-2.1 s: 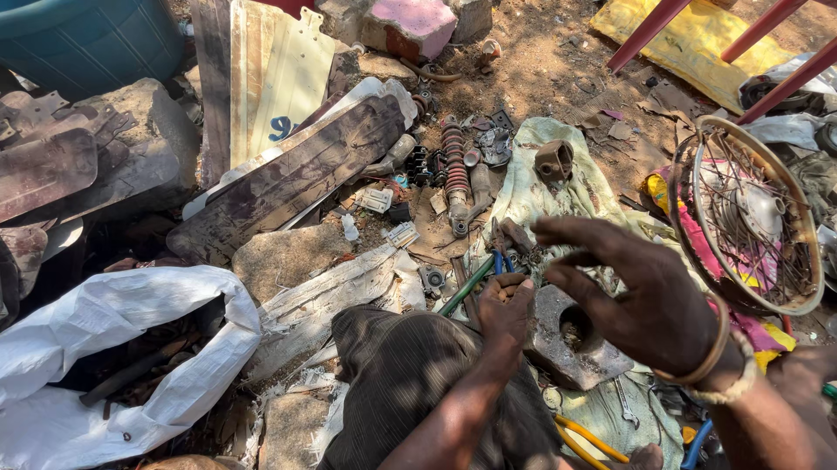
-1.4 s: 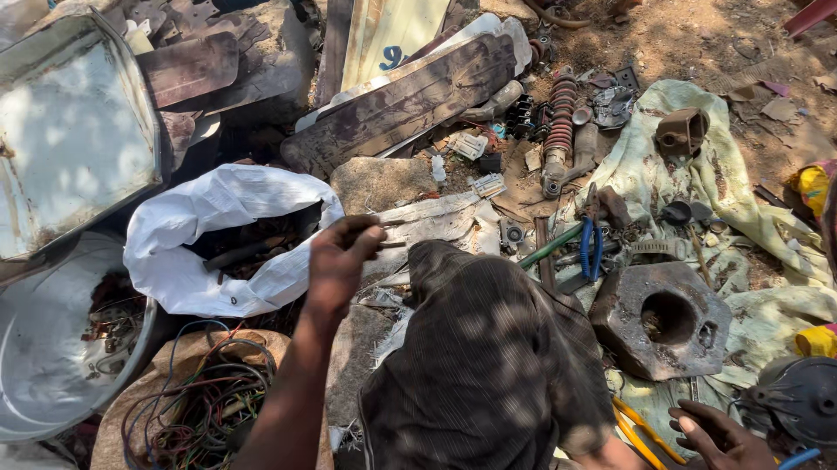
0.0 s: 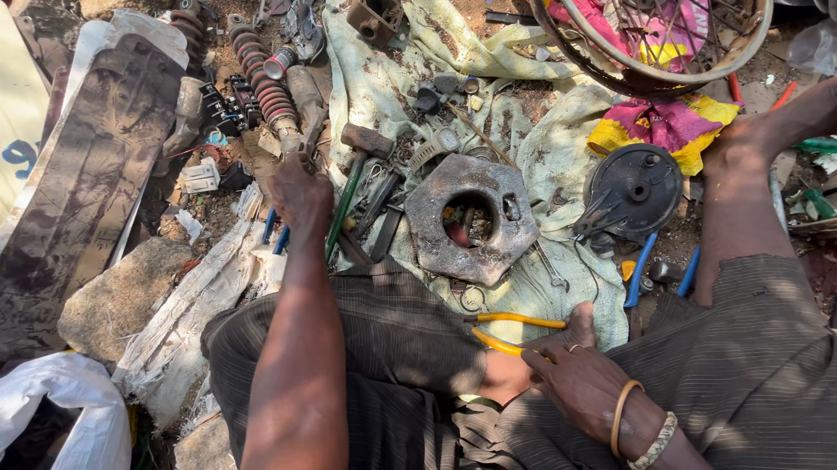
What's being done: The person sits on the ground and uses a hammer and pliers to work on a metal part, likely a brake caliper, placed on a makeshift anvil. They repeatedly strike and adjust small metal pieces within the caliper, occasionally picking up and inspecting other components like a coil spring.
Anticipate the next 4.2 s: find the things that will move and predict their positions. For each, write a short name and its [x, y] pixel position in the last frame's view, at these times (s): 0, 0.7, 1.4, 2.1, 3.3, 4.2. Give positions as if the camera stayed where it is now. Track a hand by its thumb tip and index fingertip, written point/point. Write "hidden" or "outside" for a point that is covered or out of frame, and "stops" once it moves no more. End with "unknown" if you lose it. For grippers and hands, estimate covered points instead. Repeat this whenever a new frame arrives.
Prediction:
yellow-handled pliers: [500, 330] [500, 330] [500, 330] [500, 330] [499, 336] [481, 274]
small metal bracket: hidden [317, 141] [533, 298] [534, 286] [409, 265] outside
left hand: [309, 182]/[301, 164] [340, 149]/[336, 162] [526, 316]/[531, 280] [516, 288]/[522, 265] [394, 269]/[396, 260] [20, 343]/[20, 302]
right hand: [540, 389]/[525, 356] [527, 373]/[520, 342] [558, 313]/[546, 297] [565, 313]/[538, 309] [502, 366]/[504, 320] [489, 306]/[484, 285]

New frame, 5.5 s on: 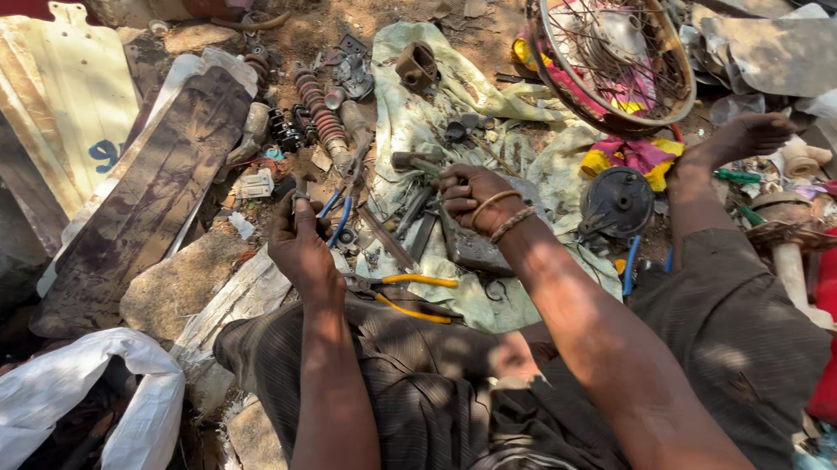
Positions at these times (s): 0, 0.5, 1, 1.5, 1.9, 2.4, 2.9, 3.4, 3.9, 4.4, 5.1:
green-handled hammer: [451, 187] [571, 326] [559, 286] [536, 287] [548, 285] [529, 281] [543, 284] [556, 286] [573, 277] [563, 276] [548, 277]
small metal bracket: [299, 193] [494, 247] [507, 245] [499, 239] stops
left hand: [304, 205]/[302, 195] [483, 237]/[472, 238] [489, 242]/[482, 251] [491, 240]/[487, 248] [491, 241]/[483, 254] [488, 239]/[479, 258] [486, 239]/[480, 256] [490, 242]/[480, 258] [493, 242]/[480, 257] [491, 245]/[480, 266] [494, 246]/[481, 270]
right hand: [444, 168]/[451, 173] [553, 316]/[548, 317] [546, 310]/[558, 287] [538, 306]/[545, 277] [545, 308]/[558, 280] [529, 307]/[535, 269] [557, 323]/[553, 276] [557, 305]/[572, 284] [571, 300]/[587, 284] [562, 299]/[574, 279] [543, 286]/[554, 264]

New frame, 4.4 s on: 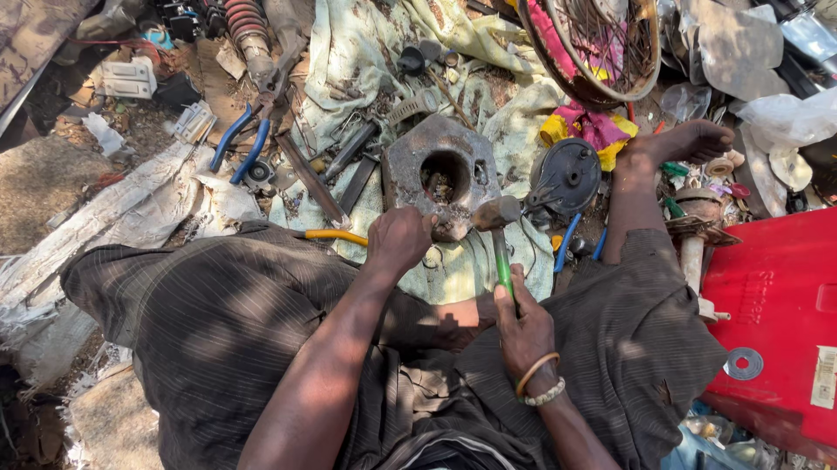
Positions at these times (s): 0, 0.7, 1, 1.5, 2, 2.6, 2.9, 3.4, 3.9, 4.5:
yellow-handled pliers: [320, 236] [320, 236] [320, 236] [320, 236] [320, 236] [320, 236] [320, 236] [320, 236] [320, 236] [331, 251]
small metal bracket: [445, 219] [444, 225] [448, 228] [450, 230] [446, 227] [441, 215] [438, 216] [437, 222] [415, 205] [415, 205]
thin metal pin: hidden hidden hidden hidden hidden hidden hidden hidden [498, 275] [514, 268]
left hand: [434, 223]/[417, 244] [437, 225]/[418, 248] [439, 224]/[421, 246] [441, 227]/[420, 248] [438, 228]/[417, 253] [425, 197]/[421, 226] [420, 197]/[418, 218] [418, 209]/[394, 229] [381, 284]/[379, 282] [384, 274]/[377, 272]
right hand: [500, 293]/[513, 272] [487, 280]/[501, 257] [520, 299]/[532, 278] [509, 302]/[518, 286] [494, 295]/[506, 275] [516, 265]/[491, 268] [498, 250]/[510, 239] [484, 229]/[475, 214] [502, 278]/[490, 259] [514, 273]/[504, 258]

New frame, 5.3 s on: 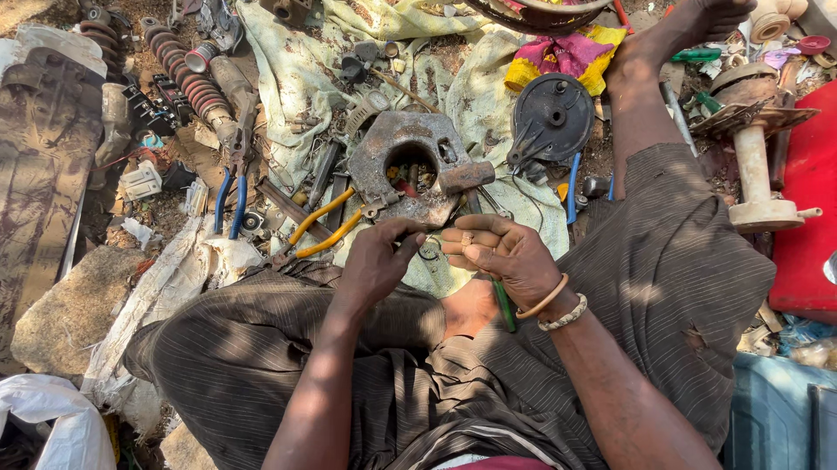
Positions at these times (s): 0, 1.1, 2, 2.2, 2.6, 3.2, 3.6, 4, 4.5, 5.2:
green-handled hammer: [487, 242] [487, 242] [487, 242] [487, 242] [487, 242] [472, 239] [483, 236] [480, 239] [494, 248] [499, 222]
flat steel chisel: [293, 210] [293, 210] [293, 210] [293, 210] [293, 210] [293, 210] [291, 208] [289, 206] [230, 189] [328, 171]
small metal bracket: [382, 205] [382, 205] [382, 205] [382, 205] [370, 198] [377, 203] [288, 160] hidden hidden hidden
thin metal pin: [442, 236] [445, 234] [460, 231] [467, 229] [472, 207] [476, 200] hidden hidden hidden hidden
left hand: [423, 239]/[420, 234] [439, 241]/[441, 230] outside [48, 423]/[7, 431] [374, 204]/[360, 180] [373, 216]/[370, 192] [296, 154]/[292, 171] [302, 200]/[266, 189] [225, 176]/[219, 172] [356, 169]/[348, 187]
right hand: [473, 249]/[462, 224] [458, 233]/[458, 227] [461, 213]/[456, 214] [476, 216]/[472, 214] [486, 210]/[485, 208] [460, 234]/[474, 223] [458, 234]/[469, 224] [451, 234]/[465, 227] [470, 228]/[475, 223] [485, 224]/[491, 209]

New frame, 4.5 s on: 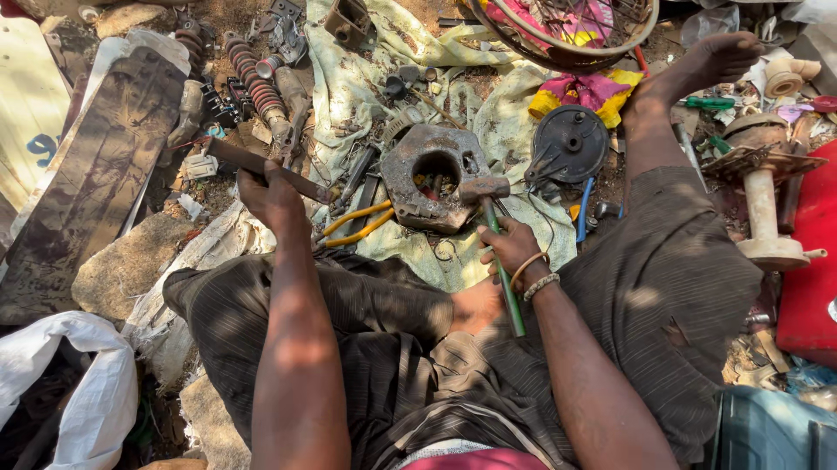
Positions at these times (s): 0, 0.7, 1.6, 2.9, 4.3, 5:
green-handled hammer: [498, 248] [502, 221] [508, 233] [496, 224] [472, 222] [433, 209]
flat steel chisel: [268, 168] [351, 157] [351, 281] [387, 251] [0, 363] [435, 144]
left hand: [266, 158]/[261, 155] [377, 160]/[369, 176] [370, 284]/[362, 282] [390, 257]/[390, 256] outside/[7, 337] [443, 134]/[450, 139]
right hand: [478, 227]/[484, 225] [492, 224]/[501, 214] [494, 236]/[504, 218] [488, 233]/[501, 215] [476, 220]/[487, 214] [453, 193]/[451, 180]

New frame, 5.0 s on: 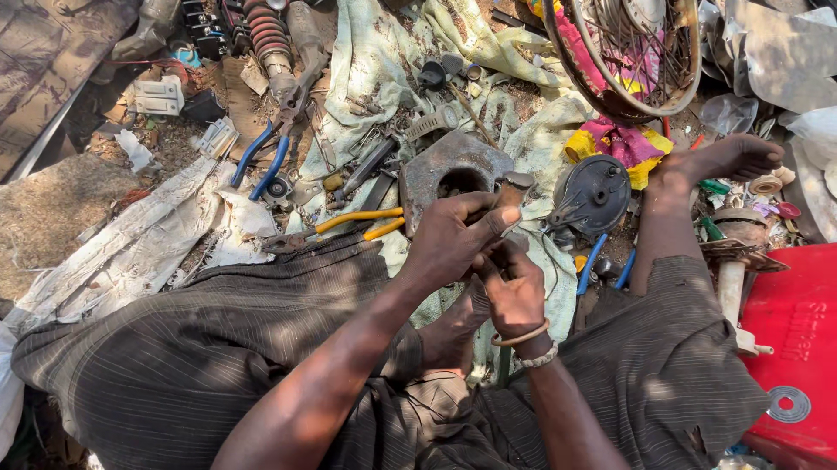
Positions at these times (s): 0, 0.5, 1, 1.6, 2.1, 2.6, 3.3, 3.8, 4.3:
flat steel chisel: [497, 219] [516, 222] [588, 217] [540, 237] [544, 241] [557, 236] [493, 204] stops
left hand: [514, 216]/[504, 212] [472, 237]/[467, 256] [483, 244]/[501, 233] [491, 231]/[504, 228] [495, 239]/[512, 236] [483, 219]/[492, 219] [437, 232]/[445, 218] [437, 232]/[446, 218] [460, 205]/[472, 183]
right hand: [479, 260]/[477, 243] [511, 240]/[504, 231] [539, 242]/[564, 195] [551, 249]/[536, 225] [550, 252]/[536, 222] [548, 246]/[549, 220] [457, 214]/[467, 209] [459, 215]/[469, 209] [463, 217]/[470, 210]

